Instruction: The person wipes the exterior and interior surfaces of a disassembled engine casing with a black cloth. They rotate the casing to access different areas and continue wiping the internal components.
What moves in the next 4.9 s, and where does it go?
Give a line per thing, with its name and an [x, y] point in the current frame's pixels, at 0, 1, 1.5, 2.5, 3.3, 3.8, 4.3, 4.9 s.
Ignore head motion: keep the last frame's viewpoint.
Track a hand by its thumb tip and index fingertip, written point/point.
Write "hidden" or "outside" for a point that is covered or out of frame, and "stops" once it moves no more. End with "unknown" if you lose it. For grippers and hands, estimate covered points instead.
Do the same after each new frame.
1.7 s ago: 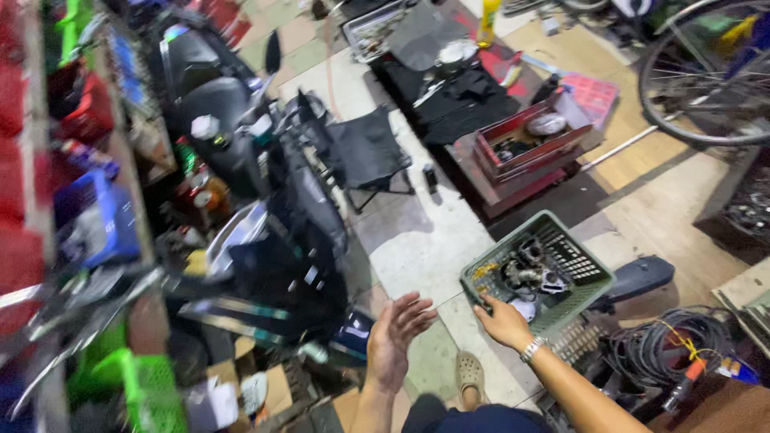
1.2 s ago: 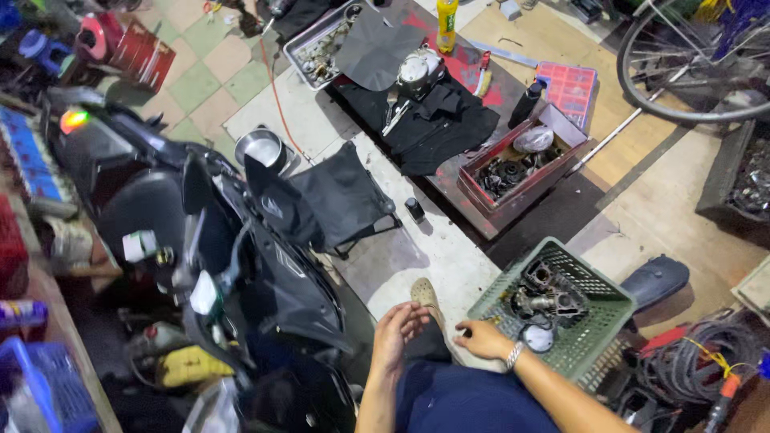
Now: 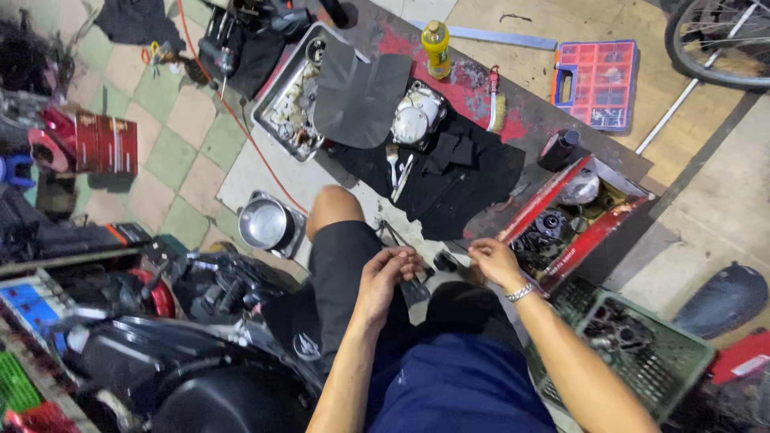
small black wiping cloth: [451, 152] [428, 122] [415, 100] [402, 103] [417, 87] [435, 77] [421, 80] [412, 88]
left hand: [402, 256]/[412, 256] [392, 128]/[388, 120] [421, 108]/[415, 84] [398, 102]/[397, 92] [435, 74]/[440, 66] [421, 80]/[432, 69] [409, 85]/[417, 72] [410, 86]/[410, 72]
right hand: [470, 250]/[471, 248] [415, 116]/[416, 114] [425, 100]/[436, 89] [422, 102]/[451, 72] stops

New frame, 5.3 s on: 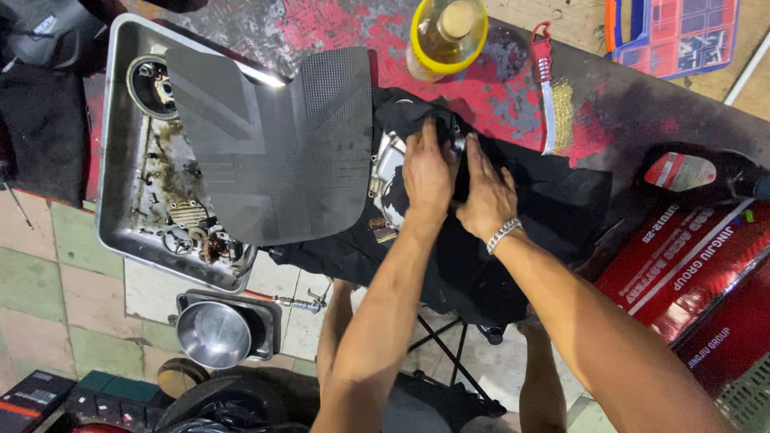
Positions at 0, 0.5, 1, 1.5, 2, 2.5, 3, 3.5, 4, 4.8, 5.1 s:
silver engine casing: [415, 162] [417, 163] [433, 167] [440, 170] [439, 170] [438, 169] [438, 170] [431, 166] [433, 162] [424, 153] [437, 163]
small black wiping cloth: [421, 130] [413, 151] [418, 152] [402, 152] [395, 153] [394, 163] [385, 160] [406, 191] [397, 164] [396, 214] [406, 233]
left hand: [448, 143]/[428, 115] [467, 127]/[444, 118] [434, 147]/[432, 141] [432, 130]/[433, 111] [432, 116]/[430, 105] [436, 129]/[437, 124] [437, 137]/[439, 116] [409, 172]/[404, 170] [407, 139]/[402, 135] [373, 165]/[375, 145] [376, 185]/[378, 160]
right hand: [459, 202]/[475, 135] [451, 202]/[476, 135] [444, 207]/[480, 133] [446, 206]/[483, 132] [446, 203]/[484, 130] [448, 205]/[483, 132] [447, 206]/[483, 133] [444, 208]/[479, 136] [442, 209]/[480, 136] [448, 196]/[464, 153] [480, 206]/[480, 162]

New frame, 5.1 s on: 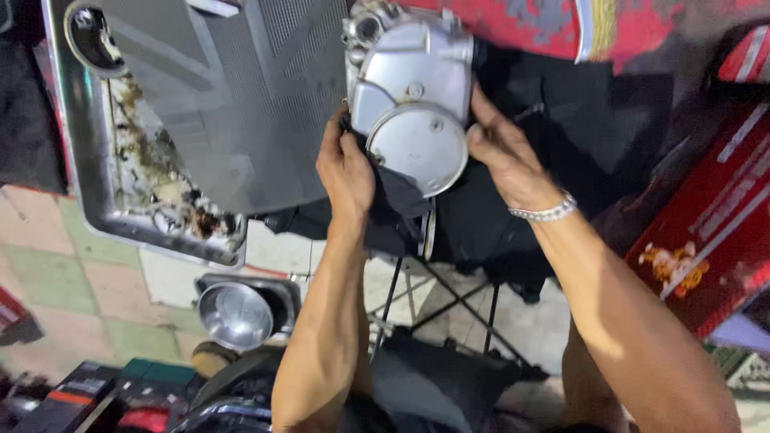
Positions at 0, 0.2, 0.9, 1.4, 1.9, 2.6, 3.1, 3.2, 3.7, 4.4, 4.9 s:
silver engine casing: [411, 99] [473, 172] [562, 321] [556, 256] [533, 239] [550, 233] [548, 230] [545, 228] [543, 234] [551, 234] [551, 234]
small black wiping cloth: [391, 192] [451, 263] [493, 344] [610, 304] [584, 288] [600, 283] [577, 280] [573, 283] [582, 301] [540, 291] [534, 312]
left hand: [346, 138]/[346, 110] [410, 215]/[407, 186] [497, 317]/[490, 300] [505, 272]/[503, 250] [504, 246]/[500, 230] [507, 246]/[502, 230] [509, 247]/[504, 232] [508, 249]/[503, 234] [509, 252]/[503, 237] [519, 273]/[519, 257] [510, 284]/[509, 275]
right hand: [464, 138]/[463, 89] [550, 212]/[543, 161] [631, 346]/[638, 316] [590, 320]/[630, 303] [563, 303]/[565, 283] [562, 301]/[565, 276] [529, 328]/[513, 315] [540, 336]/[522, 329] [547, 325]/[550, 303] [526, 288]/[541, 278] [538, 306]/[551, 293]

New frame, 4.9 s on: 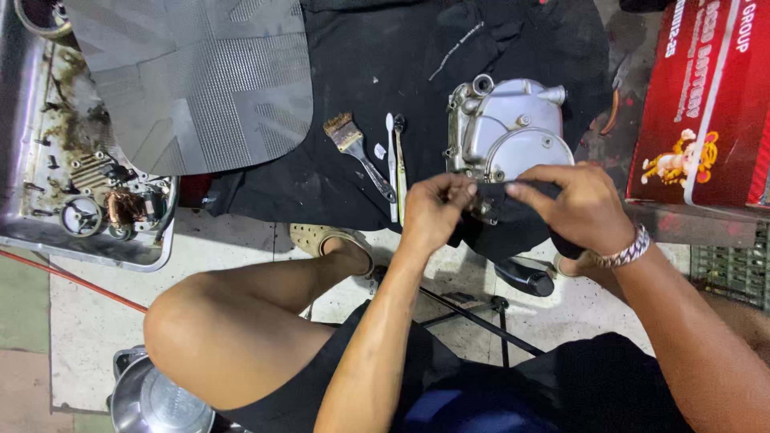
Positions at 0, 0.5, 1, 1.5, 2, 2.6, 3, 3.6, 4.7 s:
silver engine casing: [508, 140] [508, 140] [508, 140] [508, 140] [508, 140] [508, 140] [508, 140] [508, 140] [517, 157]
small black wiping cloth: [511, 216] [519, 214] [521, 220] [510, 219] [505, 222] [511, 230] [479, 238] [477, 230] [482, 235]
left hand: [477, 192]/[476, 187] [475, 184]/[472, 188] [479, 184]/[479, 189] [475, 181]/[471, 187] [473, 182]/[468, 185] [477, 181]/[468, 184] [450, 214]/[439, 212] [463, 204]/[458, 192] [486, 197]/[486, 189]
right hand: [511, 200]/[523, 186] [505, 178]/[526, 170] [520, 179]/[535, 174] [513, 178]/[529, 178] [519, 172]/[530, 173] [523, 176]/[532, 178] [488, 225]/[496, 233] [545, 227]/[548, 214] [542, 218]/[553, 204]

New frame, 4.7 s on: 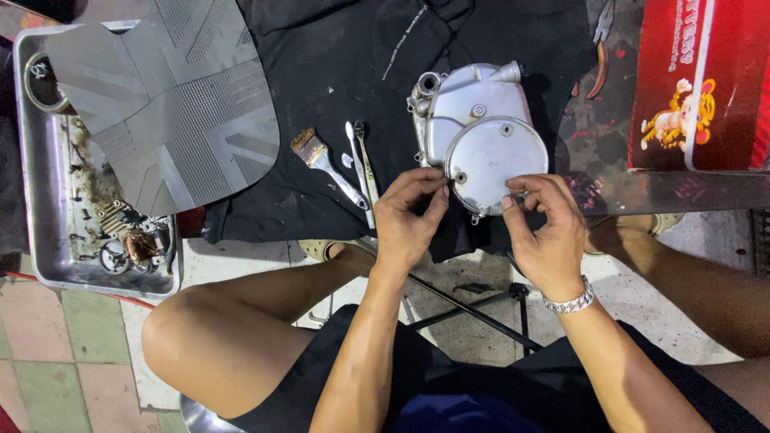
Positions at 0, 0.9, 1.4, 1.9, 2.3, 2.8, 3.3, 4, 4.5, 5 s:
silver engine casing: [479, 138] [484, 140] [482, 136] [478, 140] [484, 145] [482, 141] [493, 117] [493, 117] [493, 117] [480, 124]
small black wiping cloth: [448, 229] [459, 229] [446, 227] [442, 229] [466, 231] [468, 209] [476, 133] [471, 156] [481, 188] [423, 119]
left hand: [443, 190]/[442, 182] [453, 190]/[445, 180] [442, 188]/[440, 179] [438, 190]/[438, 190] [443, 177]/[438, 190] [456, 171]/[451, 161] [559, 165]/[585, 113] [541, 144]/[545, 97] [526, 213]/[551, 168] [413, 79]/[414, 58]
right hand: [505, 200]/[512, 184] [505, 205]/[513, 187] [504, 202]/[514, 185] [500, 209]/[511, 192] [502, 211]/[516, 192] [506, 209]/[516, 187] [582, 180]/[569, 170] [586, 180]/[587, 165] [581, 182]/[602, 156] [470, 168]/[500, 112]

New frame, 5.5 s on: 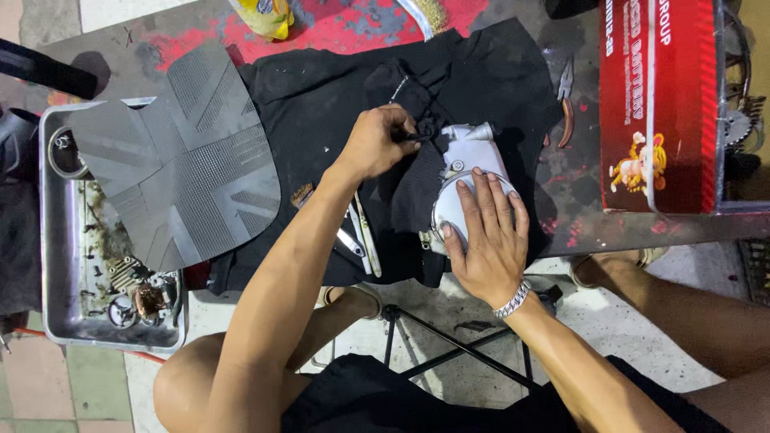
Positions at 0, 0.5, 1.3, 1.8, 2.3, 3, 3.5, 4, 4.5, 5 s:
small black wiping cloth: [417, 174] [422, 164] [402, 161] [399, 165] [386, 195] [403, 154] [416, 125] [458, 140] [488, 127] [500, 123]
left hand: [411, 149]/[406, 135] [410, 134]/[397, 123] [420, 143]/[402, 127] [412, 132]/[400, 134] [379, 147]/[370, 147] [415, 117]/[408, 107] [435, 138]/[449, 115] [436, 175]/[449, 152] [499, 180]/[512, 172] [491, 163]/[501, 153]
right hand: [446, 226]/[462, 182] [446, 230]/[464, 188] [450, 225]/[464, 184] [448, 225]/[462, 184] [452, 226]/[468, 186] [450, 224]/[465, 185] [449, 214]/[463, 176] [440, 230]/[486, 176] stops

